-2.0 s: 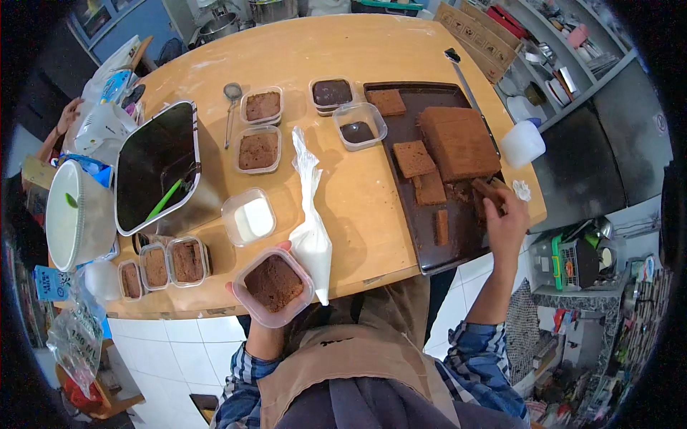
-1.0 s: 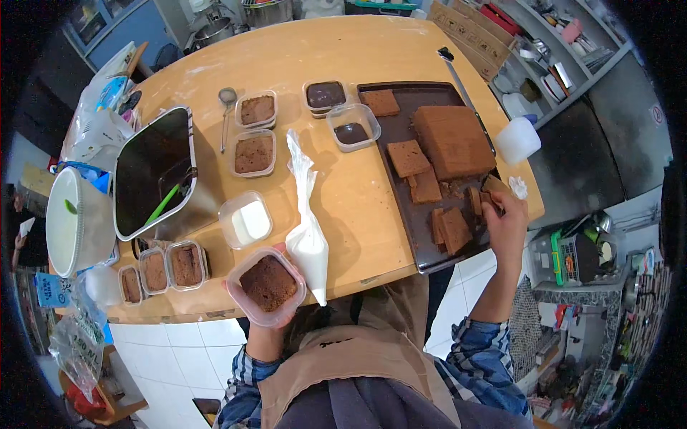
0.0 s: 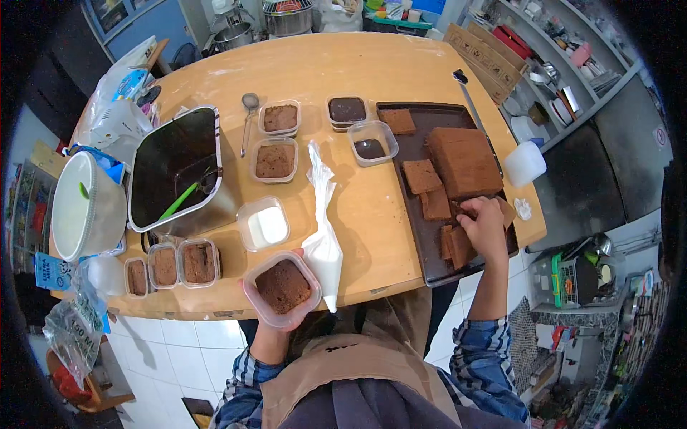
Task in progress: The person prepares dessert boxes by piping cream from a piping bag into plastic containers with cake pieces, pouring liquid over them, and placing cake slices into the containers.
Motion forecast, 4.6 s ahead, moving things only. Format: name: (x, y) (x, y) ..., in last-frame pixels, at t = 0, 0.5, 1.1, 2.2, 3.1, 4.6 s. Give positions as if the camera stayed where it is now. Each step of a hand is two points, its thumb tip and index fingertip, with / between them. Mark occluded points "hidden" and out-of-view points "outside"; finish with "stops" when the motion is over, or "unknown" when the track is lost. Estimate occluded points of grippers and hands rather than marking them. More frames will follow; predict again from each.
clear plastic container with chocolate cake: (282, 289) (283, 288) (283, 288) (288, 288) (299, 289) (332, 307)
small chocolate cake scrap: hidden (460, 206) hidden hidden (470, 201) (317, 292)
left hand: (232, 280)/(288, 254) (235, 278)/(291, 251) (236, 275)/(294, 253) (241, 281)/(298, 256) (250, 282)/(310, 251) (277, 286)/(340, 273)
right hand: (463, 217)/(468, 207) (460, 213)/(463, 206) (456, 208)/(459, 205) (462, 219)/(468, 207) (468, 207)/(468, 196) (344, 301)/(335, 288)

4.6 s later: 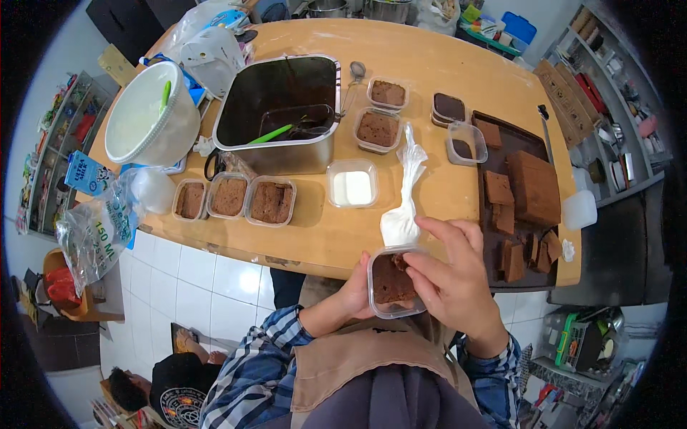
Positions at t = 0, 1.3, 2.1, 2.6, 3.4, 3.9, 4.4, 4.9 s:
left hand: (351, 246)/(414, 251) (353, 249)/(418, 257) (359, 245)/(421, 257) (355, 246)/(419, 255) (356, 247)/(416, 258) (359, 242)/(416, 257) (366, 242)/(422, 261) (366, 247)/(421, 259)
right hand: (420, 275)/(418, 261) (427, 279)/(420, 266) (428, 273)/(416, 263) (427, 277)/(424, 265) (423, 281)/(422, 262) (418, 282)/(410, 264) (416, 284)/(407, 263) (409, 289)/(395, 269)

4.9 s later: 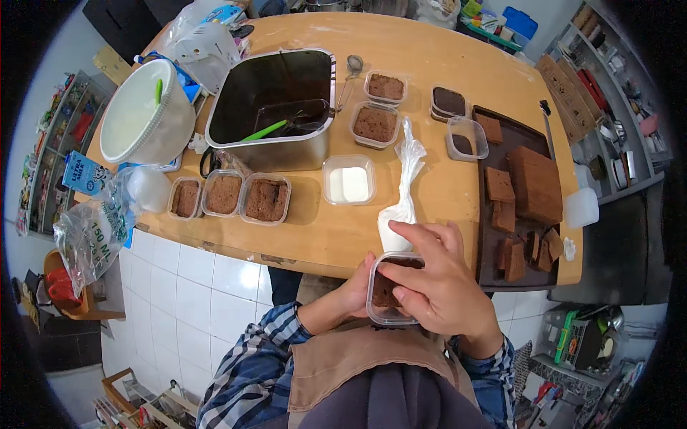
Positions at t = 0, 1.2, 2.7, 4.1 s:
clear plastic container with chocolate cake: (393, 289) (396, 282) (389, 280) (344, 263)
white piping bag of cream: (397, 217) (397, 217) (397, 217) (492, 254)
small chocolate cake scrap: hidden (402, 260) (396, 258) (344, 240)
left hand: (361, 245)/(419, 257) (349, 241)/(414, 251) (343, 239)/(411, 247) (291, 236)/(357, 229)
right hand: (405, 289)/(391, 269) (422, 291)/(421, 270) (411, 316)/(414, 304) (530, 231)/(523, 218)

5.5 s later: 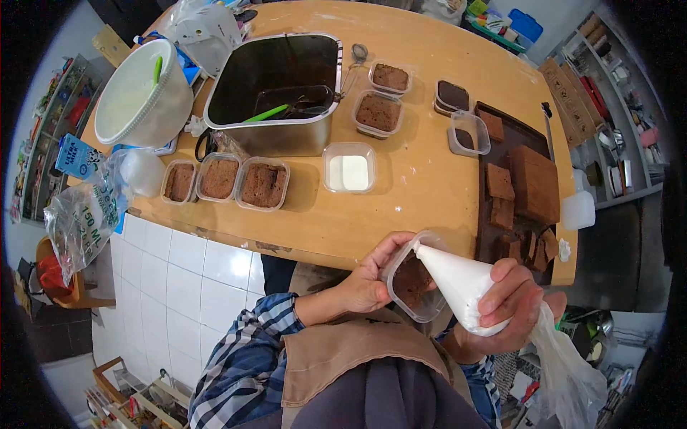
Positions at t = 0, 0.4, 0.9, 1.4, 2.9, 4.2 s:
clear plastic container with chocolate cake: (415, 279) (413, 282) (410, 286) (377, 267) (353, 245) (359, 262)
white piping bag of cream: (472, 292) (463, 294) (458, 295) (514, 238) (409, 228) (409, 228)
clear plastic tub of milk: (349, 168) (349, 168) (349, 168) (349, 168) (349, 168) (345, 216)
small chocolate cake scrap: hidden hidden hidden (386, 250) (358, 229) hidden
left hand: (381, 290)/(420, 235) (378, 293)/(424, 238) (370, 279)/(429, 235) (327, 231)/(407, 229) (302, 212)/(366, 208) (308, 224)/(369, 207)
right hand: (542, 294)/(523, 312) (541, 293)/(531, 309) (545, 273)/(538, 290) (562, 207)/(549, 232) (541, 194)/(543, 184) (398, 207)/(398, 182)

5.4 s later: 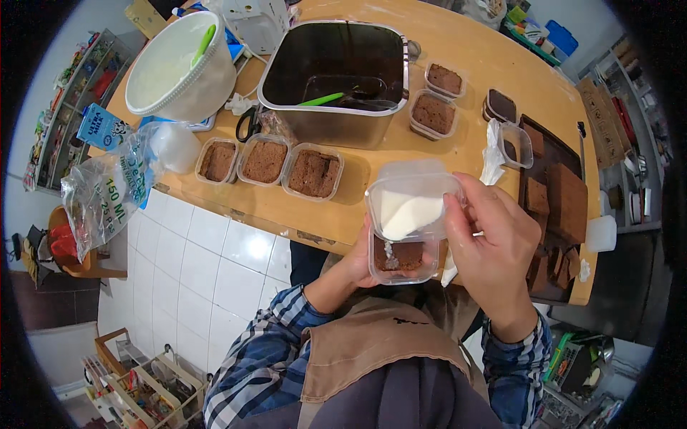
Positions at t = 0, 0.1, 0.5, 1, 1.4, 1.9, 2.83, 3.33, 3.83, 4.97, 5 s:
clear plastic container with chocolate cake: (403, 254) (403, 254) (398, 249) (393, 249) (393, 248) (390, 250) (369, 253) (335, 257) (374, 256) (447, 247) (448, 247)
white piping bag of cream: (453, 263) (453, 263) (453, 263) (453, 263) (453, 263) (453, 263) (453, 263) (453, 263) (462, 245) (561, 298) (561, 301)
clear plastic tub of milk: (414, 203) (419, 201) (441, 204) (446, 228) (454, 231) (436, 237) (430, 174) (411, 178) stops
left hand: (364, 221)/(421, 205) (365, 218)/(421, 207) (357, 210)/(424, 206) (380, 252)/(416, 212) (379, 241)/(418, 221) (360, 220)/(417, 209) (319, 217)/(396, 224) (288, 224)/(358, 223) (329, 227)/(394, 241) (423, 215)/(455, 227) (424, 215)/(456, 227)
right hand: (452, 205)/(459, 178) (456, 203)/(463, 177) (479, 209)/(486, 187) (483, 230)/(492, 207) (490, 234)/(498, 212) (474, 236)/(483, 213) (453, 176)/(450, 172) (480, 175)/(487, 182) (477, 197)/(477, 202) (619, 281)/(614, 257) (621, 283)/(616, 258)

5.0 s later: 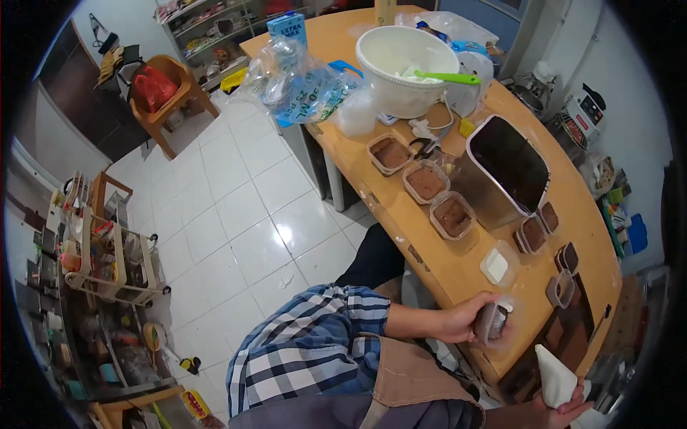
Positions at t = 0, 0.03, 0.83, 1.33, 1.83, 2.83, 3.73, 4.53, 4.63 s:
clear plastic container with chocolate cake: (495, 322) (496, 322) (493, 325) (495, 339) (495, 341) (489, 343) hidden (486, 346) (485, 348)
white piping bag of cream: (557, 379) (557, 380) (551, 379) (556, 352) (556, 345) (548, 344) (552, 346) (558, 344) (560, 344)
left hand: (496, 291)/(508, 311) (496, 291)/(508, 311) (490, 294)/(507, 311) (489, 306)/(507, 313) (493, 310)/(507, 316) (488, 300)/(512, 326) unknown
right hand: (584, 407)/(589, 388) (584, 408)/(590, 389) outside/(550, 428) (558, 428)/(555, 402) (558, 422)/(553, 397) (570, 406)/(556, 389) (576, 390)/(548, 383) (576, 385)/(549, 378) (575, 384)/(547, 378)

